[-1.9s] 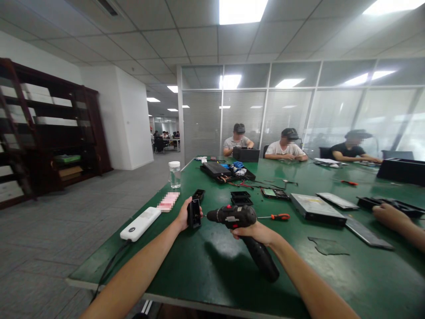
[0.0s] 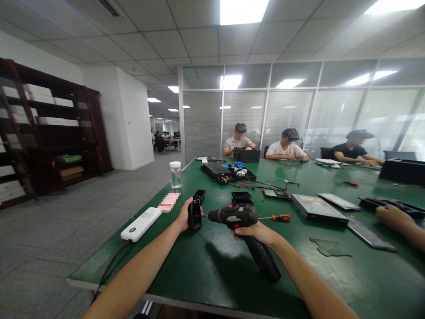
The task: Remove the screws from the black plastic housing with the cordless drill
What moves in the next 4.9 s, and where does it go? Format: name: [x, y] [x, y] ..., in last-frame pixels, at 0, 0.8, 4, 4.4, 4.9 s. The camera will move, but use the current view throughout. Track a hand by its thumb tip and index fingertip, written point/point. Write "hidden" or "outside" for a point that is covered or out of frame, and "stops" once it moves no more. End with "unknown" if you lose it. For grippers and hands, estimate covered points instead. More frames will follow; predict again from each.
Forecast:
black cordless drill: [243, 222] [251, 220] [281, 199] [288, 197] [287, 196]
black plastic housing: [195, 214] [193, 212] hidden [222, 207] [220, 205]
left hand: [192, 200]/[202, 208] [189, 198]/[195, 203] unknown
right hand: [239, 233]/[234, 231] [249, 229]/[240, 225] [277, 203]/[272, 194] [284, 201]/[279, 192] [282, 202]/[277, 193]

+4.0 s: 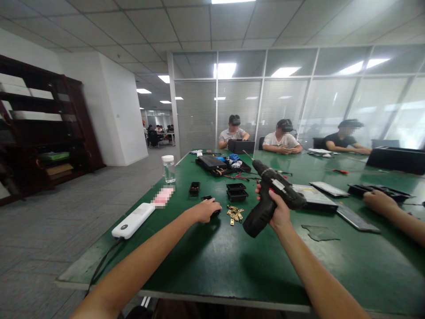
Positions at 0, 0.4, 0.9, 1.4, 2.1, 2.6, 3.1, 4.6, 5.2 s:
black cordless drill: [274, 190] [281, 187] [280, 186] [280, 186] [282, 187] [282, 187] [281, 186] [254, 199] [243, 210]
black plastic housing: hidden [216, 200] [213, 198] [221, 197] [234, 197] [238, 195] [239, 196] [239, 196] hidden
black plastic housing: [195, 189] [195, 189] [195, 189] [195, 189] [195, 189] [195, 189] [195, 189] [187, 191] [186, 193]
right hand: [270, 193]/[265, 184] [277, 191]/[272, 183] [275, 193]/[271, 183] [276, 192]/[272, 183] [278, 191]/[274, 183] [279, 191]/[274, 184] [277, 192]/[273, 184] [248, 211]/[247, 200] [240, 223]/[233, 213]

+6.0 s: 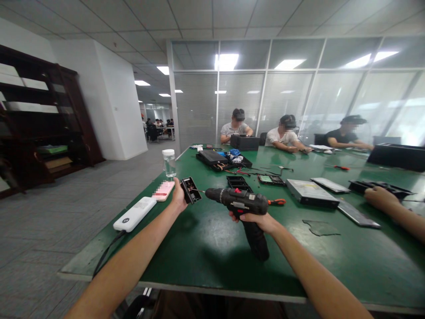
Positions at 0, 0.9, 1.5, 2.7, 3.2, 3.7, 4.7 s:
black plastic housing: [191, 191] [204, 215] [189, 188] [200, 205] [193, 200] stops
left hand: [180, 181]/[190, 184] [200, 205]/[200, 208] [190, 186]/[194, 184] [196, 191]/[201, 192] [180, 188]/[195, 191] [181, 187]/[194, 192] [186, 189]/[194, 192]
right hand: [243, 219]/[235, 211] [245, 207]/[239, 202] [246, 212]/[238, 205] [244, 213]/[235, 208] [242, 221]/[234, 217] [242, 219]/[234, 214] [237, 217]/[231, 214]

